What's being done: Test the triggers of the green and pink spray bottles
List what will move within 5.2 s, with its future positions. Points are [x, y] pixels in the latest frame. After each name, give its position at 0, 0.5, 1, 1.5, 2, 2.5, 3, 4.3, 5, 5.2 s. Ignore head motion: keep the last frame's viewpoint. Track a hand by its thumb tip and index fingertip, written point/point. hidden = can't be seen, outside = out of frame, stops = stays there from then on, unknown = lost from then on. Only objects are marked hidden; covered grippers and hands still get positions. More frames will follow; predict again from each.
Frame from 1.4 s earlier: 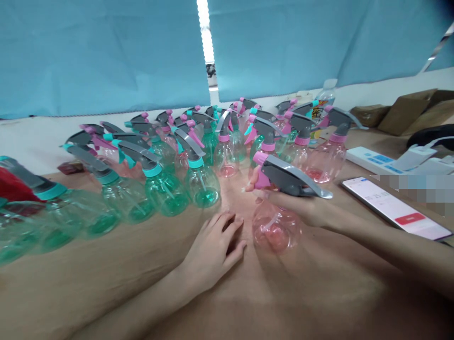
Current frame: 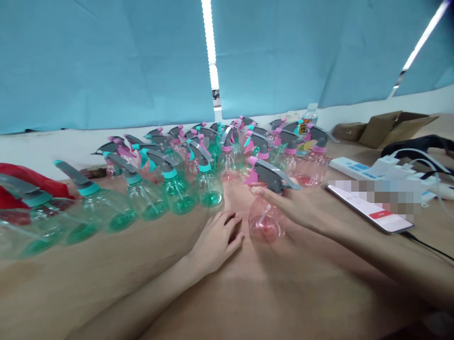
pink spray bottle with grey handle: [267, 209] [259, 197] [237, 180] [236, 174] stops
pink spray bottle with grey handle: [262, 157] [262, 157] [262, 157] [262, 157] [262, 157] [261, 166] [262, 165] [254, 244] [254, 209] [257, 208]
left hand: [242, 234]/[242, 219] [225, 243]/[227, 228] [224, 244]/[227, 229] [224, 244]/[228, 229] [224, 241]/[228, 227] [245, 223]/[251, 214] [248, 218]/[253, 212] [260, 284]/[251, 224] [239, 250]/[239, 232] [235, 247]/[237, 230]
right hand: [255, 189]/[257, 194] [254, 208]/[262, 191] [234, 186]/[240, 166] [232, 178]/[238, 159] [267, 179]/[264, 174] [259, 171]/[265, 155] [254, 171]/[262, 153] [233, 247]/[227, 212] [239, 199]/[244, 201] [241, 197]/[261, 204]

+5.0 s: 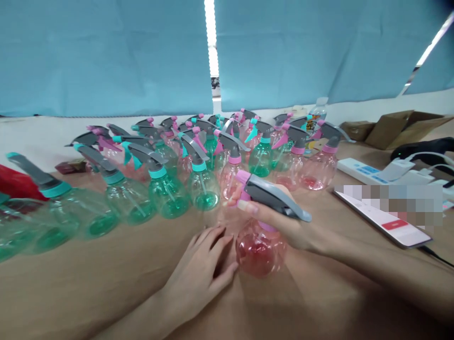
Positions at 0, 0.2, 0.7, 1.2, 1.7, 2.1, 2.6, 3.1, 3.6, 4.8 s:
right hand: [240, 212]/[246, 214] [244, 211]/[268, 220] [240, 210]/[241, 210] [242, 211]/[241, 209] [242, 211]/[238, 208] [242, 212]/[241, 208] [249, 210]/[264, 216] [243, 209]/[243, 208] stops

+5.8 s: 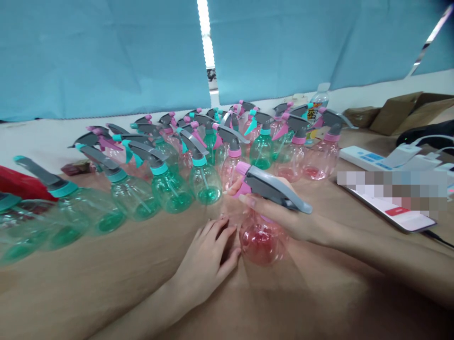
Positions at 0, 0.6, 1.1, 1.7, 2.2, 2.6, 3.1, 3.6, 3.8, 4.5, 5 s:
right hand: [244, 203]/[246, 203] [243, 199]/[251, 203] [243, 199]/[247, 199] [244, 197]/[244, 200] [244, 199]/[259, 205] [243, 200]/[251, 202] [244, 199]/[246, 200] [244, 200]/[247, 200] [244, 200]/[244, 197] stops

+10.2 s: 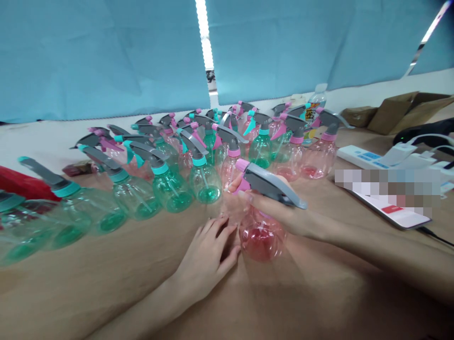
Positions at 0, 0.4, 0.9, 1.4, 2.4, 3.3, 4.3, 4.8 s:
right hand: [243, 197]/[236, 193] [243, 197]/[239, 194] [242, 195]/[243, 195] [239, 197]/[263, 204] [241, 198]/[240, 196] [242, 196]/[239, 195] [241, 196]/[242, 197] [241, 200]/[248, 199]

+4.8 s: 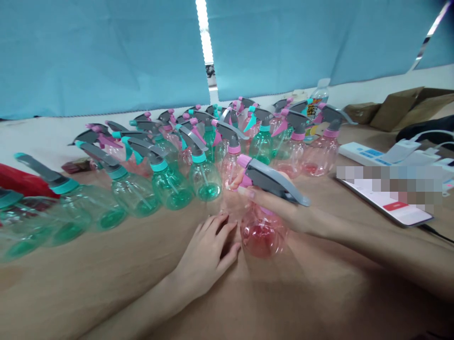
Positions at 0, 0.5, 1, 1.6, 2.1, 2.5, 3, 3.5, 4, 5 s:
right hand: [241, 197]/[248, 196] [242, 191]/[246, 196] [243, 191]/[248, 197] [246, 194]/[248, 196] [242, 193]/[258, 198] [248, 197]/[261, 203] [244, 192]/[268, 200] [242, 195]/[242, 196] [240, 196]/[237, 194] [242, 195]/[237, 193]

